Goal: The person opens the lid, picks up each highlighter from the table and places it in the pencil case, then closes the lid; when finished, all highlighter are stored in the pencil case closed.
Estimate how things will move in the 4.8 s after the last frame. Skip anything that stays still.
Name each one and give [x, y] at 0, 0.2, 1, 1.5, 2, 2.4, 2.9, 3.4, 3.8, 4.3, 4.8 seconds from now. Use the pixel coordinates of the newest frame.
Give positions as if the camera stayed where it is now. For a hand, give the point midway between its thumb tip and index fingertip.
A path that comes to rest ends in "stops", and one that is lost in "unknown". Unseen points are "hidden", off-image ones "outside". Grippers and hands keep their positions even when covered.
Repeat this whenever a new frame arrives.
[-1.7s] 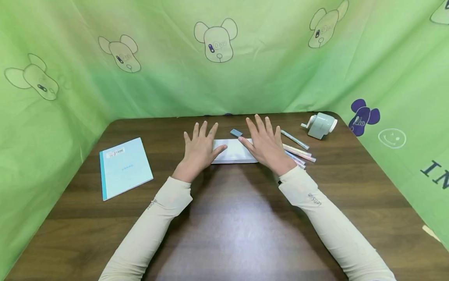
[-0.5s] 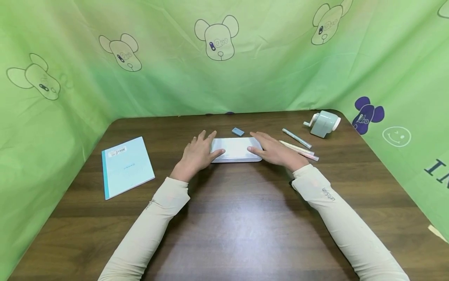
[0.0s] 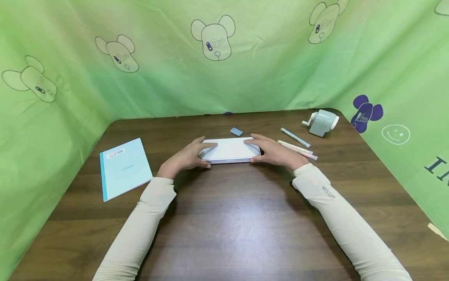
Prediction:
pale green highlighter: [295, 137] [295, 137] [295, 137] [295, 137] [295, 137] [295, 137] [295, 137] [295, 137] [295, 137] [287, 137] [257, 143]
left hand: [216, 154] [214, 154] [214, 155] [214, 154] [210, 147] [209, 144] stops
right hand: [251, 151] [253, 151] [253, 150] [254, 147] [258, 133] [262, 126] [275, 124] [312, 140] [312, 143] [305, 139] [275, 144]

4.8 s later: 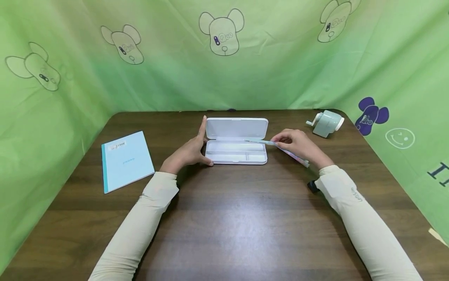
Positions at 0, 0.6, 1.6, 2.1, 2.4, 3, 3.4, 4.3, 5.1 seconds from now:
pale green highlighter: [260, 141] [229, 145] [227, 149] stops
pale yellow highlighter: [301, 147] [301, 147] [301, 147] [301, 147] [299, 147] [283, 139] [258, 141] [227, 146] [227, 146]
right hand: [279, 143] [247, 145] [322, 146] [318, 151] [317, 151] [300, 143] [275, 142] [245, 140] [319, 148]

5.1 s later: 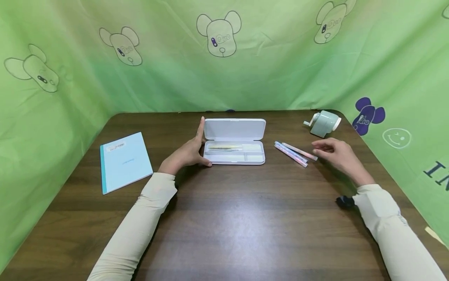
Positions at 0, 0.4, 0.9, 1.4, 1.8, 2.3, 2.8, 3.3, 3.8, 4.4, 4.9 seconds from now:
peach highlighter: [300, 151] [300, 151] [301, 149] [276, 142] [244, 143] [227, 145] [228, 149] stops
light blue highlighter: [291, 151] [291, 151] [291, 151] [291, 151] [291, 151] [291, 151] [291, 151] [291, 151] [292, 152] [292, 147] [262, 143]
right hand: [317, 148] [321, 155] [321, 154] [294, 145] [263, 144] [244, 144] [269, 142] [312, 151] [310, 158] [311, 154] [280, 146]

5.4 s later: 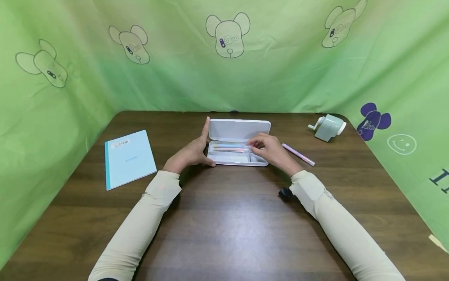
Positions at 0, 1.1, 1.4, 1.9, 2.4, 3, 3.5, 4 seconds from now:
pink-purple highlighter: [298, 155] [298, 155] [298, 155] [297, 156] [295, 150] [265, 146] [235, 145] [231, 145]
right hand: [254, 147] [298, 149] [315, 154] [312, 164] [311, 156] [280, 148] [253, 147] [257, 137]

